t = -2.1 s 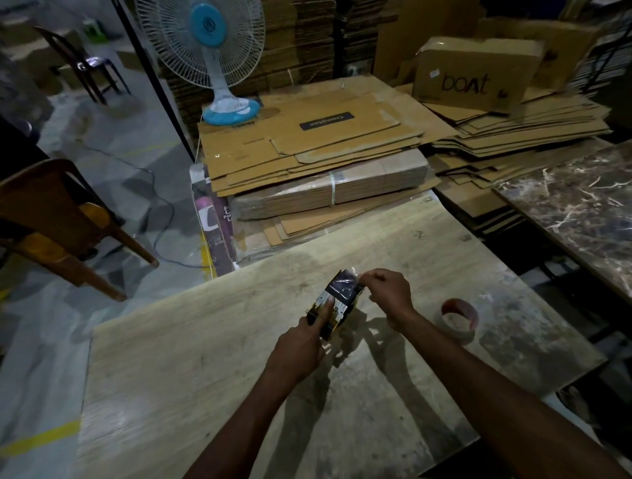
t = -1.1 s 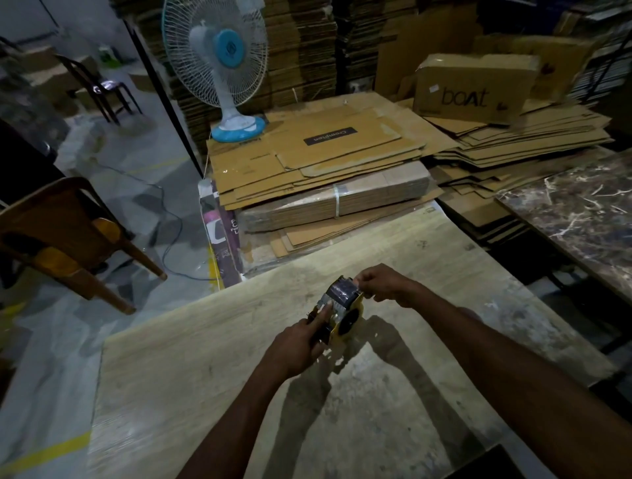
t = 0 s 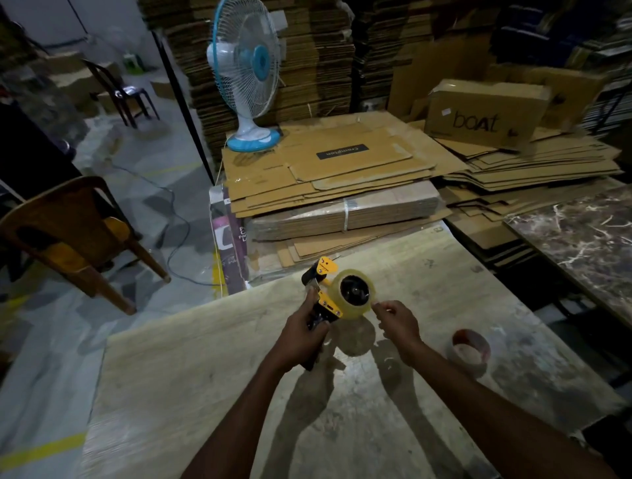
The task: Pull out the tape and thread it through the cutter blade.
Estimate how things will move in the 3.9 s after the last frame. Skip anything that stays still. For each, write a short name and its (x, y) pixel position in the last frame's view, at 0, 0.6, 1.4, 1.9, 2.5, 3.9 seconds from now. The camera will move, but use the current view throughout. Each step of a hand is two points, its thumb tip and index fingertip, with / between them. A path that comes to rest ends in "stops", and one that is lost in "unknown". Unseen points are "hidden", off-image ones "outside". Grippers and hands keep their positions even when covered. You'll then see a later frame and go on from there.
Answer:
yellow and black tape dispenser with clear tape roll: (333, 298) (334, 297) (344, 292) (352, 287) (366, 293) (385, 295)
left hand: (327, 321)/(318, 280) (334, 317)/(325, 289) (341, 320)/(344, 295) (350, 312)/(334, 285) (324, 294)/(318, 278) (322, 315)/(341, 359)
right hand: (374, 303)/(377, 310) (349, 298)/(339, 330) (349, 298)/(354, 322) (358, 296)/(352, 312) (370, 292)/(364, 317) (394, 290)/(390, 323)

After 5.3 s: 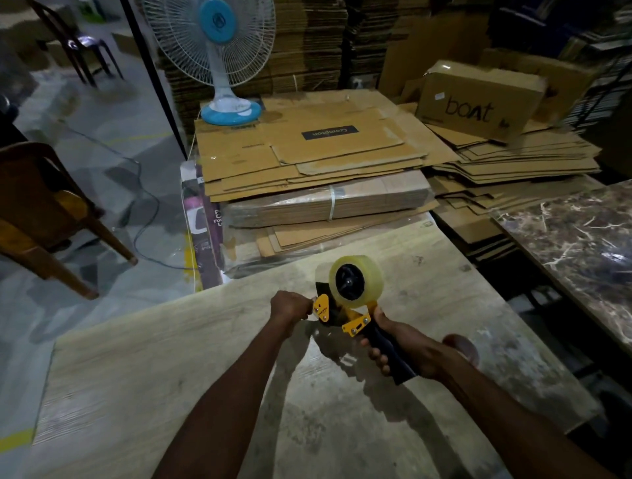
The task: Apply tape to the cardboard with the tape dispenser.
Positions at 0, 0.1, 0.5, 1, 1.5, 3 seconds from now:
yellow and black tape dispenser with clear tape roll: (353, 311) (350, 310) (350, 313) (341, 324) (333, 318) (323, 323)
left hand: (312, 306)/(309, 312) (309, 306)/(309, 309) (307, 292)/(303, 297) (307, 296)/(295, 303) (296, 325)/(306, 304) (289, 361)/(305, 303)
right hand: (375, 304)/(364, 346) (371, 305)/(363, 345) (368, 314)/(366, 351) (358, 329)/(355, 360) (347, 318)/(353, 352) (329, 318)/(338, 339)

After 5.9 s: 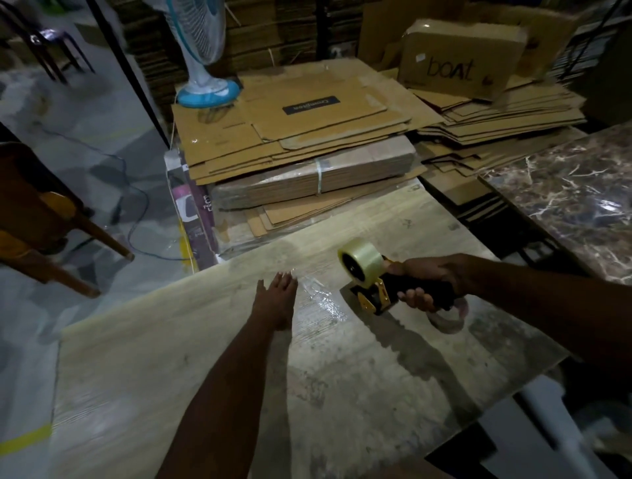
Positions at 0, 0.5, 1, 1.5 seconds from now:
yellow and black tape dispenser with clear tape roll: (375, 283) (389, 265) hidden hidden
left hand: (287, 314)/(294, 274) (302, 312)/(294, 277) (343, 273)/(330, 249) (315, 267)/(312, 256)
right hand: (392, 270)/(400, 283) (403, 260)/(401, 285) unknown

